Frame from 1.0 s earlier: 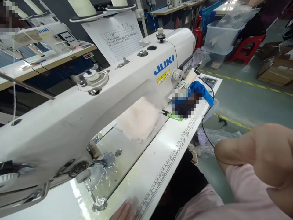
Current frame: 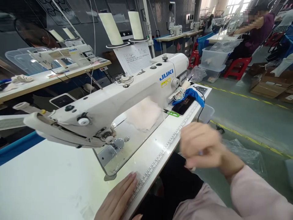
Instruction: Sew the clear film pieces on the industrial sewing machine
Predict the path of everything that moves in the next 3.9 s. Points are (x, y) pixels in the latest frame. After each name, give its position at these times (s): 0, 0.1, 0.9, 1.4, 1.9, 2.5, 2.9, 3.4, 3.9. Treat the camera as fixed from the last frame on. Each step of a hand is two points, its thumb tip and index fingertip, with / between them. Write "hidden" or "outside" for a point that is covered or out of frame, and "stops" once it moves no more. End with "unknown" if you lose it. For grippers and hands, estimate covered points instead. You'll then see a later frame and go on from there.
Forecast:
translucent film piece: hidden hidden (145, 118) (139, 173) (133, 202) (122, 214) outside (122, 219) (126, 208)
left hand: (138, 210)/(137, 180) (137, 209)/(137, 180) (134, 208)/(131, 182) (154, 198)/(135, 180) (125, 187)/(128, 181) (106, 194)/(111, 179) (107, 207)/(109, 188) (125, 192)/(116, 196) (123, 191)/(122, 192)
right hand: (185, 171)/(192, 164) (161, 165)/(165, 163) (148, 111)/(139, 111) (140, 172)/(154, 166) (132, 187)/(148, 183) (139, 170)/(131, 175) (125, 185)/(123, 177) (121, 195)/(127, 188) (133, 184)/(123, 183)

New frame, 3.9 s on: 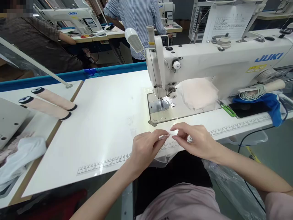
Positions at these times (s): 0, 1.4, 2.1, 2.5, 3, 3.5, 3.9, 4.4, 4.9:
translucent film piece: (167, 149) (163, 154) (164, 161) (165, 126) (165, 118) (164, 114) stops
left hand: (167, 136)/(166, 136) (166, 142)/(166, 137) (167, 143)/(166, 146) (160, 124)/(160, 115) (161, 126)/(164, 118) (160, 117)/(164, 111) stops
right hand: (176, 138)/(171, 131) (175, 147)/(170, 147) (177, 146)/(172, 148) (165, 117)/(165, 118) (165, 110)/(166, 112) (167, 110)/(166, 107) stops

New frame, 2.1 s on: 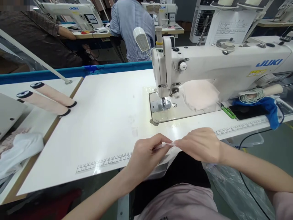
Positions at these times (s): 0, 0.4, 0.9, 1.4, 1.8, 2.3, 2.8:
translucent film piece: (167, 159) (166, 125) (167, 118) (166, 114) stops
left hand: (170, 142)/(169, 145) (162, 123)/(162, 115) (162, 125)/(166, 118) (162, 116)/(166, 110) stops
right hand: (180, 144)/(175, 147) (167, 116)/(166, 117) (167, 109)/(167, 112) (168, 110)/(167, 106) stops

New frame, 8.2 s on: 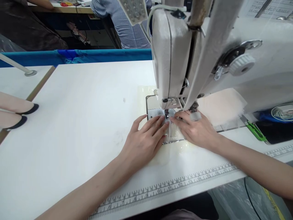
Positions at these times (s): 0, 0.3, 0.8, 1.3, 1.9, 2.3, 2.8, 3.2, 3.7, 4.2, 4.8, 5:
translucent film piece: (170, 133) (170, 133) (171, 138) (171, 130) (172, 135) (170, 131) (170, 128) (168, 127) (171, 128) (169, 125) (169, 123) (168, 121)
left hand: (164, 134)/(170, 123) (166, 147)/(166, 137) (157, 148)/(157, 150) (167, 135)/(167, 139) (166, 143)/(175, 137) (164, 146)/(174, 136) (163, 134)/(172, 125) (164, 130)/(171, 122) (163, 141)/(173, 132) (163, 136)/(172, 126) (163, 132)/(170, 125) (163, 132)/(170, 124)
right hand: (182, 122)/(172, 118) (180, 136)/(175, 130) (182, 139)/(181, 139) (177, 131)/(173, 130) (180, 141)/(178, 142) (178, 139)/(176, 141) (178, 129)/(173, 130) (176, 127)/(173, 128) (178, 132)/(174, 134) (178, 127)/(174, 128) (175, 128)/(172, 125) (176, 130)/(172, 124)

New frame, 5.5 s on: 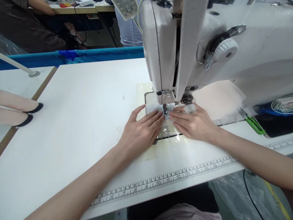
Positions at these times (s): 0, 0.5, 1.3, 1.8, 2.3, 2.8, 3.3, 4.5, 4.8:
left hand: (161, 125)/(167, 117) (160, 123)/(167, 115) (163, 126)/(161, 110) (156, 123)/(163, 115) (156, 123)/(165, 111) (156, 123)/(161, 120) (160, 123)/(164, 117) (168, 131)/(169, 117) (168, 131)/(169, 116)
right hand: (174, 122)/(169, 117) (174, 120)/(170, 114) (174, 119)/(170, 113) (175, 125)/(167, 127) (174, 127)/(162, 125) (175, 127)/(166, 128) (168, 135)/(166, 132) (173, 119)/(171, 112) (173, 119)/(171, 111)

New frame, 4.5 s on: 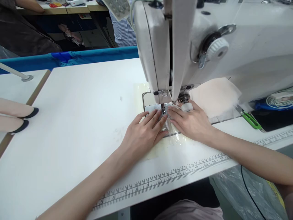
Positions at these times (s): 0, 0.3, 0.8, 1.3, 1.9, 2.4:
translucent film piece: (166, 119) (166, 117) (166, 127) (164, 125) (165, 111) (164, 113)
left hand: (167, 130)/(167, 116) (167, 130)/(168, 116) (168, 145)/(166, 128) (161, 128)/(165, 119) (165, 115)/(162, 119) (163, 116)/(163, 118)
right hand: (172, 118)/(169, 111) (172, 118)/(169, 111) (171, 140)/(170, 129) (172, 126)/(168, 125) (170, 114)/(172, 112) (170, 114)/(172, 113)

